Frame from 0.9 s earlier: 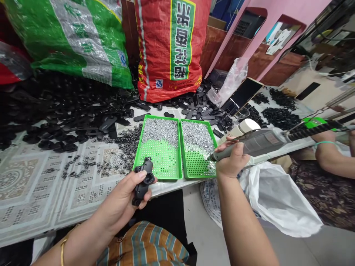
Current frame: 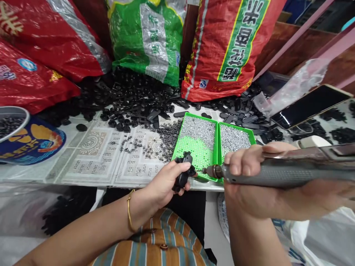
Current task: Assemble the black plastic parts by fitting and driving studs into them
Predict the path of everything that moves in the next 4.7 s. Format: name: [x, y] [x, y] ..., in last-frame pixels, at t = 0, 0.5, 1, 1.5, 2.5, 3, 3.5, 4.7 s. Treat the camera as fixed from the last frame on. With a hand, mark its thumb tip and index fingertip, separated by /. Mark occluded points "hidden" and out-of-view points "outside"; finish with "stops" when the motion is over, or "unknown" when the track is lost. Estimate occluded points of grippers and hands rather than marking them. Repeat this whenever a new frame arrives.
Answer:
grey electric screwdriver: [302, 170] [275, 161] [267, 161] [257, 161] [223, 159] [199, 155] [179, 152] [302, 183]
black plastic assembly: [183, 172] [183, 172] [182, 172] [182, 172] [182, 171] [120, 178] hidden hidden
left hand: [189, 163]/[186, 169] [188, 164]/[187, 169] [189, 164]/[186, 169] [188, 164]/[186, 168] [185, 159]/[185, 168] [116, 177]/[126, 175] [113, 170]/[127, 165] [192, 175]/[192, 175]
right hand: outside/[276, 152] [301, 165]/[242, 147] [298, 164]/[238, 147] [286, 163]/[234, 150] [255, 175]/[221, 164] unknown

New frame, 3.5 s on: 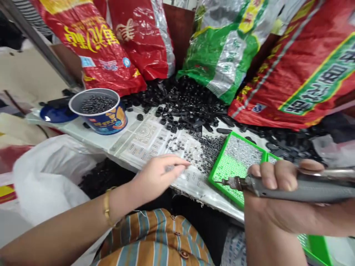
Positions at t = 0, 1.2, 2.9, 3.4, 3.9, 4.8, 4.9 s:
grey electric screwdriver: [311, 188] outside hidden [307, 170] stops
left hand: [181, 168]/[188, 166] [248, 201]/[244, 201] [208, 117]/[213, 115] [213, 106]/[211, 104] [215, 123]/[225, 123] [175, 153]/[173, 153] [175, 154]/[173, 155]

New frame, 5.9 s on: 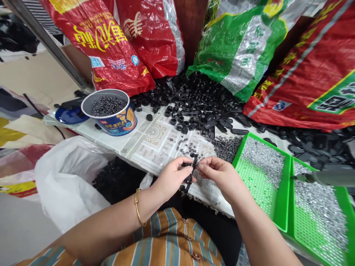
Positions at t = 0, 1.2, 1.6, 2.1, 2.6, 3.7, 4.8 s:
black plastic bar with knobs: [190, 174] [180, 164] [179, 163] [182, 164] [184, 166] [186, 163] [187, 164]
left hand: [193, 168]/[194, 164] [185, 163]/[185, 163] [182, 163]/[183, 163] [185, 164]/[185, 163] [192, 165]/[190, 163] [189, 164]/[189, 159] [193, 169]/[192, 165]
right hand: [198, 166]/[199, 166] [197, 160]/[197, 163] [206, 154]/[205, 155] [206, 152]/[204, 153] [192, 167]/[193, 166] [191, 168]/[194, 171] [196, 169]/[196, 171]

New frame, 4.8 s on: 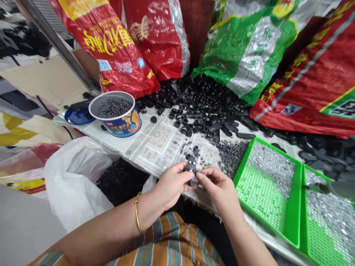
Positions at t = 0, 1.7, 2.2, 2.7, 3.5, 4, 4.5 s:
black plastic bar with knobs: [192, 170] hidden hidden hidden [209, 196] [205, 192] [201, 182]
black plastic housing: hidden hidden hidden hidden [175, 158] [187, 177] [189, 181]
left hand: [198, 176]/[197, 171] [183, 89]/[180, 86] [185, 102]/[183, 98] [173, 104]/[173, 98] [176, 164]/[175, 156] [190, 169]/[193, 161] [195, 177]/[197, 163]

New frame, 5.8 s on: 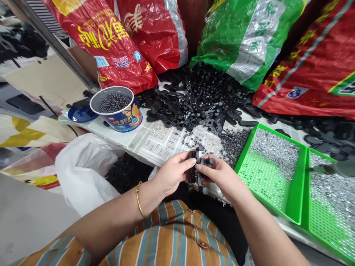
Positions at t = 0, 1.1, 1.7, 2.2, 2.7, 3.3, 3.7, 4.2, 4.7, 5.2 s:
black plastic bar with knobs: [200, 168] [199, 164] [198, 164] [197, 165] [196, 167] [193, 164] [187, 161] [190, 153] [188, 156] [188, 153]
black plastic housing: [192, 167] [192, 163] [192, 162] [193, 164] [194, 165] [190, 163] [185, 159] [188, 155] stops
flat black plastic cover: hidden hidden hidden hidden hidden hidden hidden [208, 150] [190, 155] [189, 155]
left hand: [198, 161]/[202, 155] [198, 158]/[198, 148] [196, 155]/[195, 147] [196, 156]/[196, 149] [198, 157]/[200, 152] [196, 164]/[195, 147] [191, 157]/[186, 149] [190, 149]/[184, 139] [189, 156]/[181, 143] [188, 152]/[182, 145]
right hand: [196, 164]/[200, 163] [196, 164]/[199, 160] [199, 163]/[198, 157] [199, 160]/[202, 163] [197, 161]/[205, 161] [221, 142]/[215, 140] [243, 116]/[242, 115] [217, 154]/[219, 152] [198, 158]/[202, 160] [199, 158]/[203, 160]

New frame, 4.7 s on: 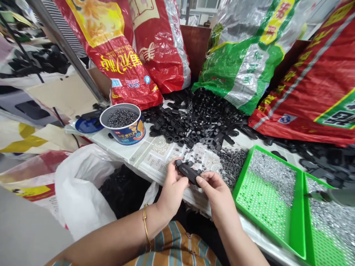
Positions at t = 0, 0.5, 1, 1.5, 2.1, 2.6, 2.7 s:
black plastic bar with knobs: [188, 174] [189, 171] [192, 172] [198, 177] [193, 181] [200, 179] [200, 178]
black plastic housing: [187, 177] [188, 175] [191, 176] [197, 179] [195, 188] [200, 185] [200, 184]
flat black plastic cover: [191, 174] [189, 173] [193, 173] [198, 176] [195, 185] [201, 182] [201, 181]
left hand: [189, 174]/[182, 160] [189, 171]/[183, 163] [188, 169]/[185, 163] [189, 171]/[187, 163] [192, 176]/[197, 176] [191, 183]/[192, 182] [192, 183]/[192, 183]
right hand: [198, 177]/[202, 179] [199, 177]/[203, 179] [199, 180]/[204, 176] [206, 180]/[204, 179] [208, 189]/[205, 182] [213, 188]/[212, 183] [213, 189]/[213, 184]

